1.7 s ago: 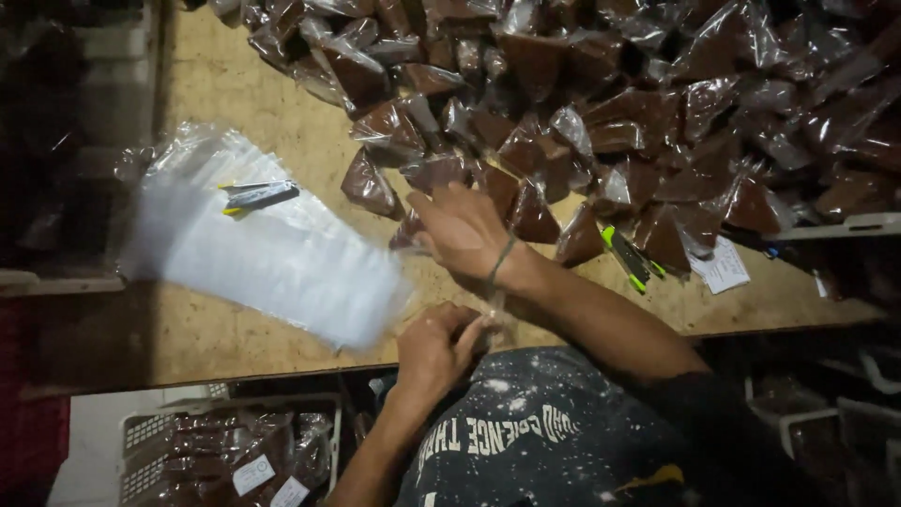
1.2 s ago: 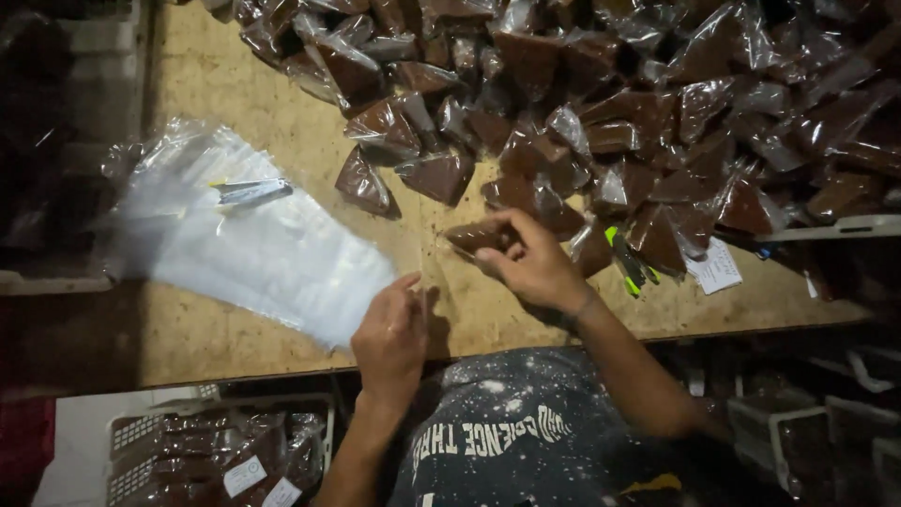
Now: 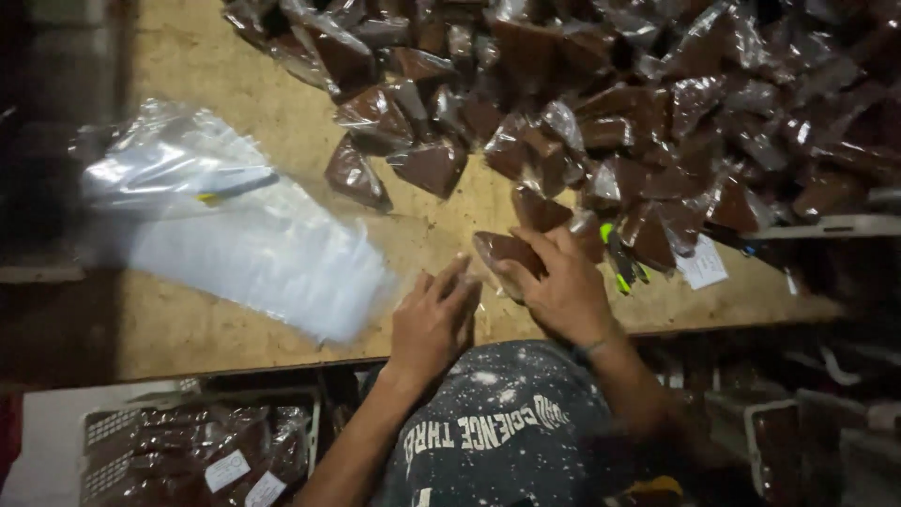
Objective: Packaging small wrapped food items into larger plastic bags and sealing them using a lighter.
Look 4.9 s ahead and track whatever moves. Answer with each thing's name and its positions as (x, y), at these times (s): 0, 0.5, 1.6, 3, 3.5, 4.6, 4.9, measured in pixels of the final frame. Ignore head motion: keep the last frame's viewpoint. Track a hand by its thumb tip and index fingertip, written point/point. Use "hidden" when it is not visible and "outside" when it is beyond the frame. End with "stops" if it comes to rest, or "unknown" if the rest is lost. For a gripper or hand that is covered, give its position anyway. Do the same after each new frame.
clear plastic bag: (387, 261) (386, 244) (368, 199) (360, 173) (368, 177) stops
wrapped brown triangle: (507, 253) (493, 250) (512, 245) (441, 224) stops
wrapped brown triangle: (538, 208) (538, 208) (538, 208) (512, 192) (453, 258) (341, 322) (62, 465)
wrapped brown triangle: (507, 146) (507, 146) (507, 146) (507, 146) (502, 143) (541, 203) (557, 152)
left hand: (469, 308)/(477, 281) (481, 306)/(480, 289) (451, 314)/(459, 258) (440, 290)/(448, 243) (456, 271)/(447, 229) (312, 358)/(316, 314) (76, 389)/(96, 359)
right hand: (500, 266)/(514, 231) (478, 299)/(504, 248) (508, 288)/(510, 239) (490, 255)/(499, 228) (483, 184)/(473, 146) (538, 198)/(545, 189) (548, 163)/(567, 126)

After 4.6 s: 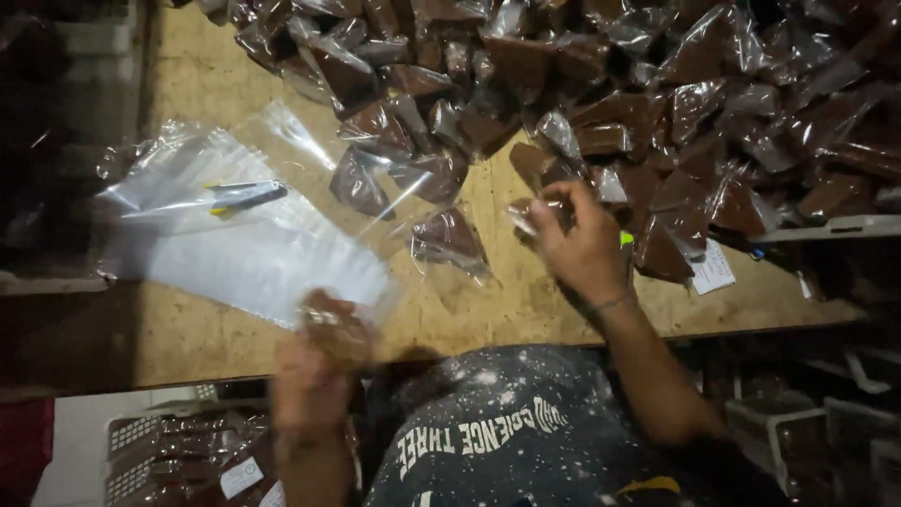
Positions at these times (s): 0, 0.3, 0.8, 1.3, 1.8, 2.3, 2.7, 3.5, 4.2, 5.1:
clear plastic bag: (373, 190) (373, 190) (373, 190) (373, 190) (373, 190) (364, 194) (371, 207) (373, 193) (363, 216) (391, 216)
wrapped brown triangle: (448, 238) (448, 238) (448, 238) (448, 238) (448, 238) (448, 238) (448, 238) (447, 231) (389, 252) (436, 258)
wrapped brown triangle: (335, 327) (81, 460) hidden hidden hidden hidden hidden hidden hidden hidden
wrapped brown triangle: (541, 214) (555, 164) (508, 102) (491, 245) (482, 253) (502, 241) (496, 319) (494, 266) hidden hidden
wrapped brown triangle: (520, 68) (520, 68) (515, 53) (495, 202) (508, 250) (512, 222) (499, 301) (508, 263) hidden hidden
wrapped brown triangle: (359, 184) (359, 184) (359, 184) (359, 184) (359, 184) (359, 184) (359, 184) (359, 184) (350, 183) (445, 193)
wrapped brown triangle: (377, 130) (377, 130) (377, 130) (377, 130) (377, 130) (377, 130) (377, 130) (377, 130) (361, 130) (447, 145)
left hand: (312, 363)/(318, 321) (99, 389)/(119, 362) (135, 383)/(130, 377) (503, 279)/(479, 232) (479, 273)/(477, 236) (454, 281)/(413, 236) (444, 298)/(411, 258) (484, 275)/(477, 235) (444, 318)/(433, 281) (499, 329)/(497, 297)
right hand: (534, 210)/(541, 201) (542, 175)/(560, 140) (493, 124)/(510, 95) (491, 254)/(498, 211) (510, 269)/(511, 220) (508, 262)/(529, 213) (510, 346)/(512, 294) (484, 283)/(482, 251) (373, 189)/(346, 163) (478, 223)/(465, 201)

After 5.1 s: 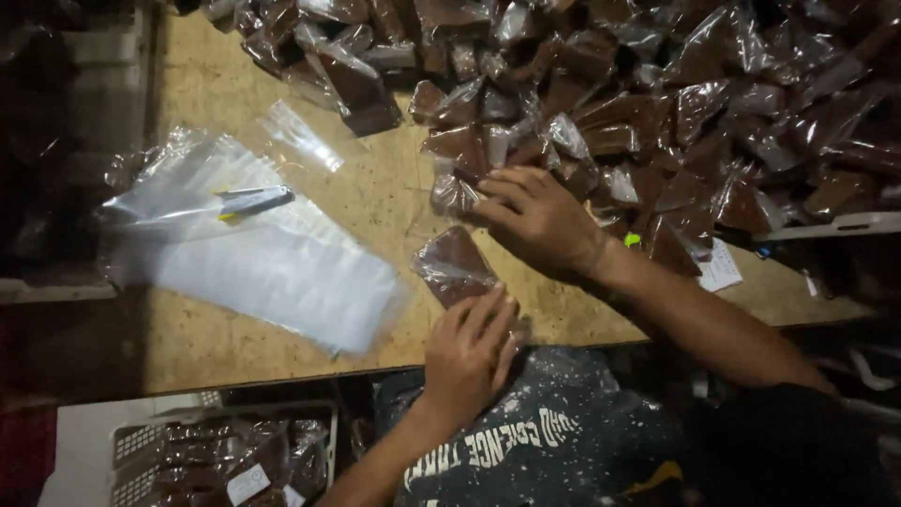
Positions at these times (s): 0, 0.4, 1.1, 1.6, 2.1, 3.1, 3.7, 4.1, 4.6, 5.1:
clear plastic bag: (401, 218) (377, 191) (372, 196) (372, 196) (370, 195) (420, 209) (421, 182) (424, 187) (418, 198) (426, 199)
wrapped brown triangle: (448, 259) (413, 216) (387, 206) (387, 206) (387, 206) (444, 223) (449, 204) (443, 196) (445, 209) hidden
wrapped brown triangle: (437, 180) (437, 180) (467, 263) (483, 259) (502, 247) (487, 274) hidden hidden hidden hidden
wrapped brown triangle: (458, 194) (407, 161) (407, 161) (407, 161) (407, 161) (407, 161) hidden hidden hidden hidden
wrapped brown triangle: (458, 146) (444, 124) (444, 124) (444, 124) (444, 124) (444, 124) hidden hidden hidden hidden
wrapped brown triangle: hidden hidden (511, 213) (502, 260) (521, 235) (501, 273) (484, 262) (473, 241) hidden hidden
wrapped brown triangle: hidden hidden hidden hidden hidden hidden hidden (509, 178) (484, 150) (456, 224)
left hand: (510, 330)/(508, 298) (472, 266)/(478, 228) (431, 272)/(465, 251) (482, 277)/(485, 243) (441, 278)/(441, 254) (517, 333)/(532, 314) (489, 314)/(487, 277) (501, 305)/(486, 265) (486, 316)/(483, 272) (467, 242)/(458, 199)
right hand: (487, 224)/(474, 202) (553, 160)/(556, 114) (527, 237)/(513, 212) (507, 270)/(503, 225) (520, 268)/(509, 232) (510, 292)/(522, 257) (498, 275)/(507, 262) (506, 262)/(511, 266) (467, 144)/(488, 120) (486, 150)/(478, 127)

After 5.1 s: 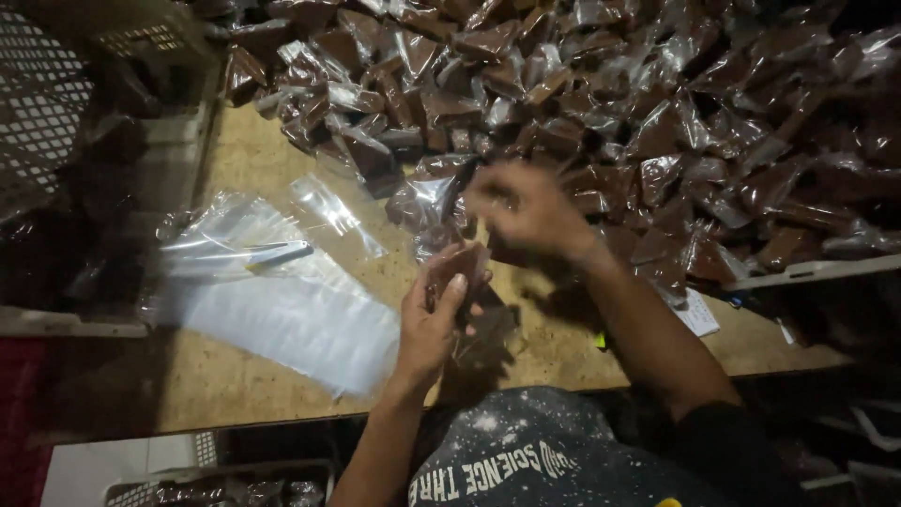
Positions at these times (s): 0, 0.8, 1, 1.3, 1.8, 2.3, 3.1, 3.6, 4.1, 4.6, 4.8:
clear plastic bag: (429, 239) (429, 239) (429, 239) (429, 239) (429, 239) (429, 239) (433, 253) (436, 254) (420, 252) (417, 259) (398, 265)
wrapped brown triangle: hidden hidden hidden hidden hidden (436, 254) (436, 254) (438, 253) (425, 253) (423, 255) (401, 267)
wrapped brown triangle: (453, 269) (461, 286) (469, 295) (463, 282) (459, 280) (473, 295) (533, 337) (485, 369) hidden hidden hidden
wrapped brown triangle: hidden (566, 251) (556, 294) (542, 277) (519, 279) (492, 295) (554, 333) (501, 363) (460, 316) (454, 303) (444, 309)
left hand: (461, 281)/(454, 247) (427, 282)/(455, 250) (433, 285)/(470, 272) (482, 310)/(466, 267) (480, 311)/(428, 258) (469, 309)/(475, 270) (468, 336)/(419, 306) (453, 344)/(424, 310) (458, 359)/(432, 319) (484, 363)/(485, 343) (488, 361)/(489, 355)
right hand: (477, 208)/(470, 190) (557, 282)/(579, 211) (568, 310)/(570, 248) (552, 283)/(551, 249) (530, 294)/(537, 266) (499, 311)/(504, 264) (549, 361)/(545, 320) (489, 381)/(480, 352) (456, 340)/(455, 336) (479, 335)/(478, 288) (473, 338)/(468, 293)

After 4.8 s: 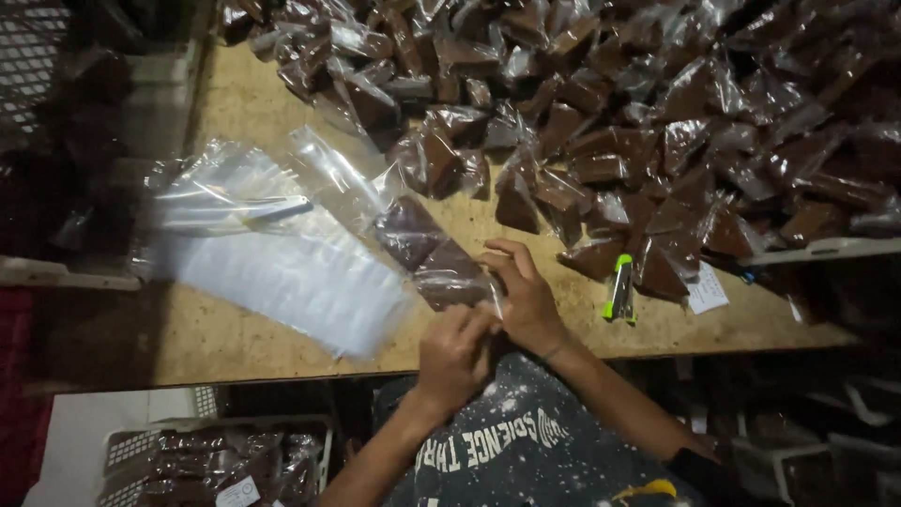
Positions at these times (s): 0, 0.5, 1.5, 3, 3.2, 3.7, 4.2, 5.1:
clear plastic bag: (404, 228) (410, 219) (392, 213) (423, 243) (427, 239) (420, 234) (422, 227) (427, 244)
wrapped brown triangle: (408, 230) (403, 199) (376, 188) hidden hidden hidden hidden (435, 241)
wrapped brown triangle: (450, 276) (442, 255) (422, 241) hidden hidden hidden hidden (493, 308)
white paper label: (705, 289) (705, 289) (749, 300) (471, 279) (477, 273) (467, 272) (462, 261) (465, 275)
left hand: (493, 331)/(495, 325) (486, 307)/(474, 293) (461, 282)/(462, 264) (431, 231)/(427, 197) (449, 233)/(437, 193) (449, 226)/(439, 198) (463, 234)/(440, 189) (257, 353)/(247, 340)
right hand: (478, 307)/(476, 261) (520, 306)/(508, 275) (788, 311)/(787, 305) (471, 304)/(489, 267) (475, 302)/(493, 264) (481, 286)/(491, 267) (479, 283)/(494, 251) (565, 317)/(567, 313)

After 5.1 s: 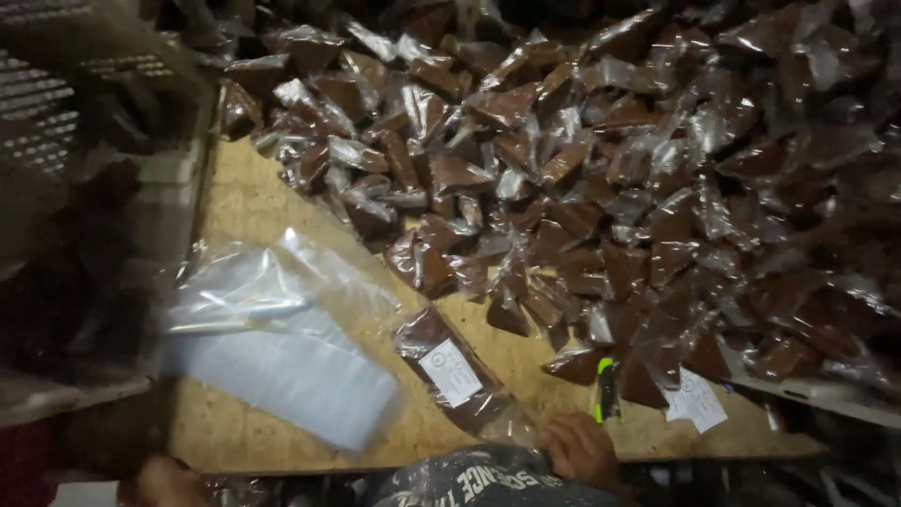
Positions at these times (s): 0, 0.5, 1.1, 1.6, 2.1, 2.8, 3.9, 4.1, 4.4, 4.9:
clear plastic bag: (415, 338) (415, 338) (415, 338) (415, 338) (411, 340) (415, 312) (407, 305) stops
white paper label: (450, 372) (450, 372) (450, 372) (450, 372) (455, 368) (445, 323) hidden hidden hidden (427, 306)
right hand: (547, 434)/(550, 427) (562, 418)/(562, 412) (541, 422)/(548, 419) (517, 440)/(536, 411) (463, 437)/(465, 375) (478, 386)/(462, 344) (456, 369)/(448, 332) (467, 325)/(450, 291) (426, 213)/(428, 171) (459, 262)/(481, 225)

